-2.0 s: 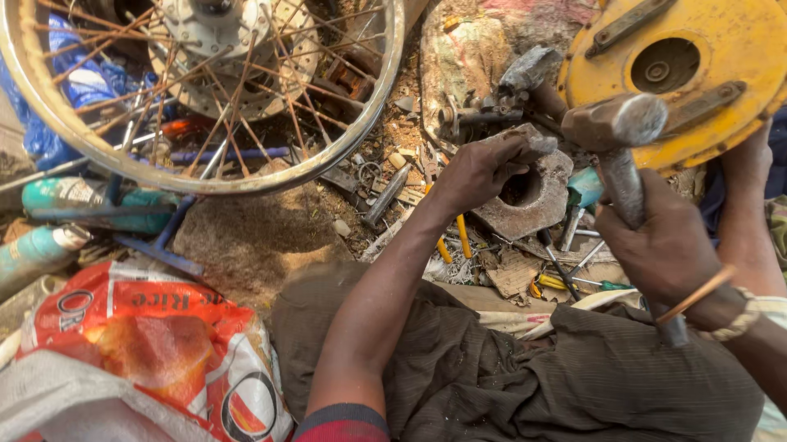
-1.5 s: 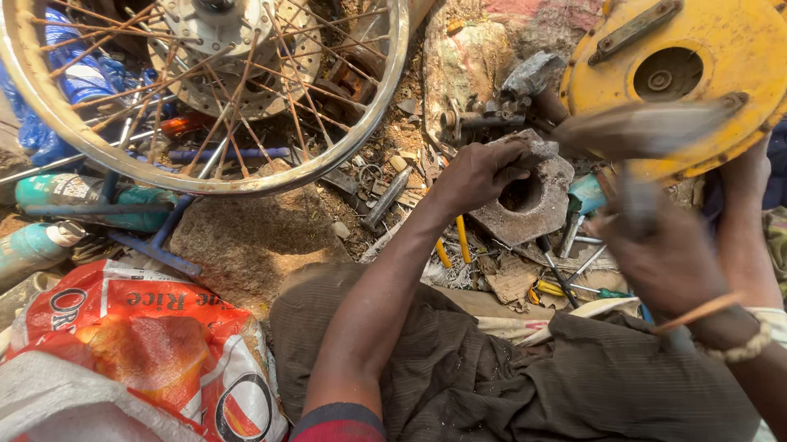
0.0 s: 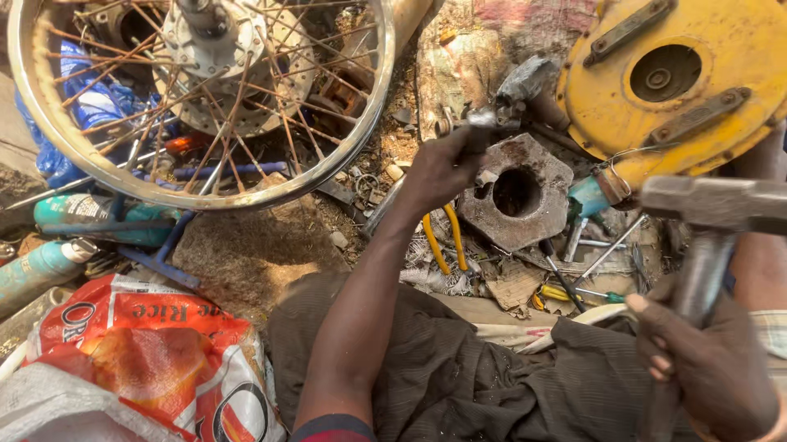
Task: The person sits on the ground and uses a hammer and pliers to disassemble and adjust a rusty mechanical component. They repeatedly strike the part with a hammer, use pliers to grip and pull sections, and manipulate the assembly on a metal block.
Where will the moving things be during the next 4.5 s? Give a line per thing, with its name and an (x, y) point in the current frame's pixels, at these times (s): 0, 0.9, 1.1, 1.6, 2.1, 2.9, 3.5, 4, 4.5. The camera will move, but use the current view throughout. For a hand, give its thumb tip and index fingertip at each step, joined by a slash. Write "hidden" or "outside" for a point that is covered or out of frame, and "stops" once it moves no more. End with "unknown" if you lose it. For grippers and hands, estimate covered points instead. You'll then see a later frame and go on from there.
steel hammer with metal handle: (701, 276) (500, 326) (498, 317) (492, 303) (507, 335) (509, 336) (539, 307) (550, 224) (571, 212)
small silvery metal fitting: (486, 178) (486, 178) (486, 178) (486, 178) (486, 178) (480, 192) stops
left hand: (481, 160)/(483, 144) (476, 256)/(470, 251) (458, 261)/(458, 260) (310, 52)/(293, 4) (435, 180)/(435, 175) (470, 197)/(470, 187) (458, 195)/(458, 193) stops
right hand: (637, 300)/(646, 299) (485, 311)/(507, 332) (485, 307)/(508, 324) (483, 322)/(471, 311) (510, 224)/(510, 212) (500, 306)/(520, 299) (524, 322)/(548, 284) (533, 242)/(570, 212) (554, 239)/(582, 207)

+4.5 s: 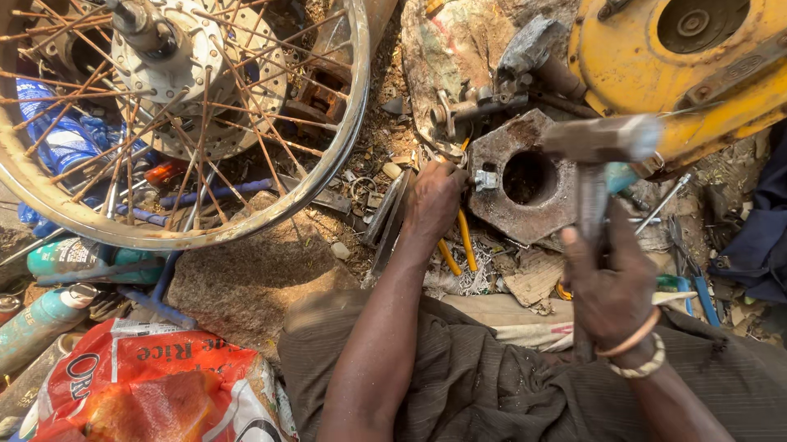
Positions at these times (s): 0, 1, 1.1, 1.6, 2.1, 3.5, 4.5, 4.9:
steel hammer with metal handle: (592, 209) (606, 193) (719, 187) (672, 187) (577, 212) (525, 331) (525, 316) (533, 326)
left hand: (460, 181)/(464, 180) (455, 179)/(465, 176) (456, 180)/(464, 177) (455, 183)/(462, 179) (448, 178)/(456, 175) outside (410, 394)/(410, 378) (419, 437)/(410, 414)
right hand: (574, 235)/(605, 193) (583, 225)/(608, 175) (650, 221)/(677, 186) (623, 224)/(660, 184) (554, 238)/(577, 196) (502, 308)/(490, 283) (287, 261)/(251, 171) (522, 300)/(519, 258)

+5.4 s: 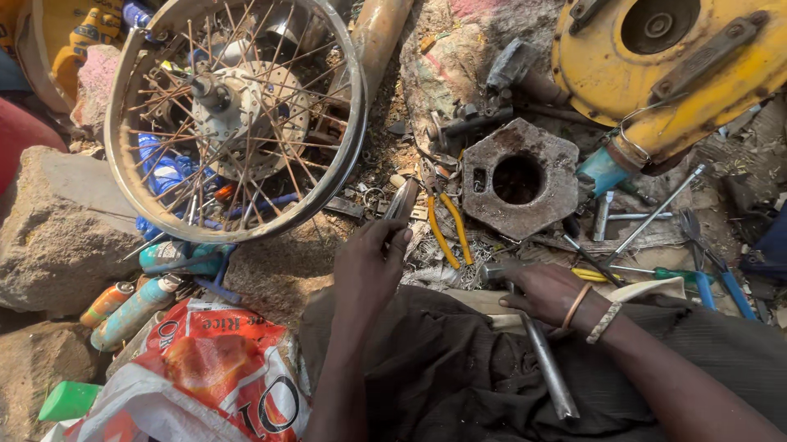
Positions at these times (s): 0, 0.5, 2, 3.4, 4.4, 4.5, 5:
yellow-handled pliers: (443, 215) (443, 215) (443, 215) (443, 215) (443, 215) (443, 215) (410, 135)
cast metal cylinder with flange: (470, 124) (463, 128) (413, 213) (451, 244) (447, 239) (449, 239) (446, 232)
left hand: (409, 232)/(401, 229) (442, 158)/(432, 111) (400, 225)/(385, 186) (447, 254)/(460, 228) (446, 239)/(435, 211) (448, 241)/(437, 211) (445, 250)/(445, 214)
right hand: (506, 303)/(515, 281) (504, 308)/(506, 287) (432, 282)/(450, 242) (469, 236)/(474, 231) (664, 228)/(678, 212) (665, 233)/(686, 224) (434, 173)/(448, 162)

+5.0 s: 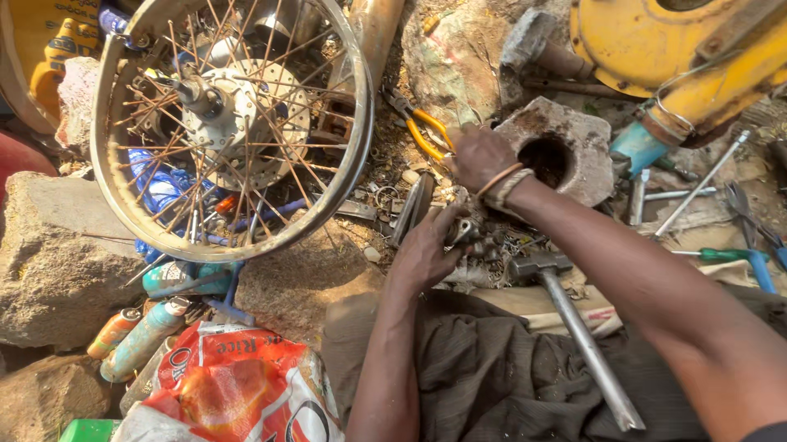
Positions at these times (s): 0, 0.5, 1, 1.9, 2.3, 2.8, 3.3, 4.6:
yellow-handled pliers: (421, 126) (514, 154) (532, 266) (525, 259) (538, 249) (539, 226) (532, 224) (540, 229)
cast metal cylinder with flange: (470, 230) (455, 215) (456, 207) (459, 200) (458, 201) (466, 201) (470, 199) (477, 176)
left hand: (469, 248)/(466, 210) (464, 222)/(451, 199) (466, 217)/(448, 201) (471, 216)/(452, 187) (464, 197)/(454, 182) (474, 201)/(465, 179) (475, 198)/(466, 180) (463, 206)/(456, 175)
right hand: (447, 165)/(461, 152) (508, 197)/(502, 161) (535, 266)/(525, 244) (526, 269)/(515, 246) (553, 275)/(541, 235) (545, 252)/(551, 207) (537, 246)/(545, 208) (547, 272)/(556, 248)

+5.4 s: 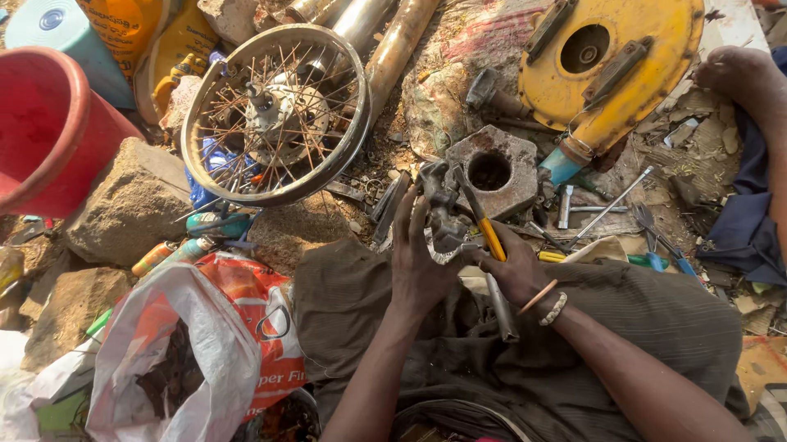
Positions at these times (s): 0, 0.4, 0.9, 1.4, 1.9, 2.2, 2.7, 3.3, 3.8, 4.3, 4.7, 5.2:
yellow-handled pliers: (483, 221) (497, 233) (497, 222) (487, 218) (488, 226) (486, 223) (492, 225) (488, 220) (487, 222) (483, 223) (485, 220) (487, 226)
cast metal cylinder with flange: (443, 206) (424, 203) (473, 215) (429, 203) (453, 209) (415, 200) (460, 205) (443, 204) (431, 197) (435, 215) (433, 203) (436, 189)
left hand: (483, 253)/(420, 197) (427, 205)/(416, 196) (493, 275)/(441, 195) (412, 183)/(444, 199) (476, 269)/(431, 199) (414, 205)/(418, 188) (463, 236)/(420, 189) (462, 244)/(423, 202) (419, 199)/(379, 164) (426, 203)/(426, 202) (454, 218)/(439, 196) (450, 213)/(420, 178)
right hand: (479, 259)/(486, 221) (499, 273)/(497, 223) (488, 261)/(500, 220) (494, 259)/(500, 209) (488, 269)/(490, 242) (496, 259)/(501, 215) (492, 263)/(496, 244) (491, 262)/(493, 240) (492, 264)/(490, 240) (490, 262)/(497, 223) (493, 264)/(494, 238) (492, 260)/(496, 239)

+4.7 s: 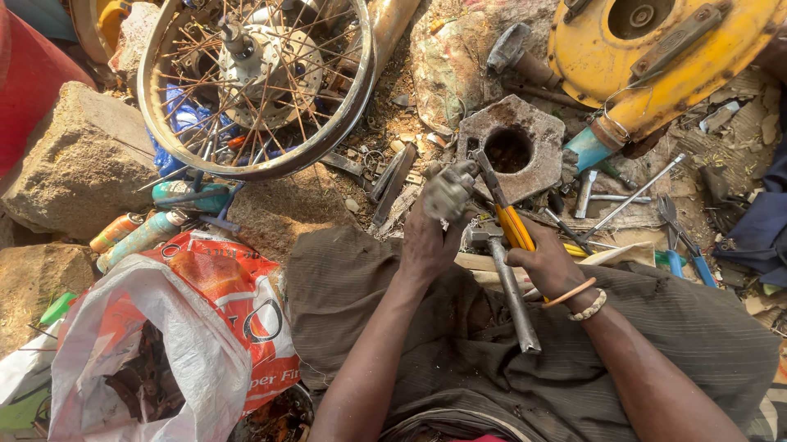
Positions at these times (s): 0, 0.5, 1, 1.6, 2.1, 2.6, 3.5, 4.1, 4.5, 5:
yellow-handled pliers: (504, 211) (505, 216) (504, 210) (518, 242) (518, 242) (518, 242) (518, 242) (508, 223) (531, 196) (526, 203)
cast metal cylinder with flange: (450, 192) (458, 178) (436, 180) (470, 202) (466, 197) (465, 204) (455, 181) (435, 189) (409, 183) (409, 184)
short dark metal bolt: hidden hidden hidden hidden (478, 225) (479, 212) (161, 368) hidden hidden hidden
left hand: (474, 211)/(458, 184) (476, 211)/(438, 162) (447, 182)/(442, 203) (476, 203)/(457, 222) (469, 196)/(464, 220) (464, 196)/(463, 223) (454, 176)/(471, 202) (412, 167)/(447, 176) (390, 166)/(414, 152) (405, 174)/(417, 168)
right hand: (508, 258)/(508, 227) (506, 252)/(508, 226) (508, 237)/(524, 204) (487, 206)/(486, 212) (483, 218)/(489, 209) (480, 215)/(482, 218) (240, 372)/(232, 317) (524, 253)/(536, 231) (539, 228)/(534, 219) (515, 210)/(504, 195)

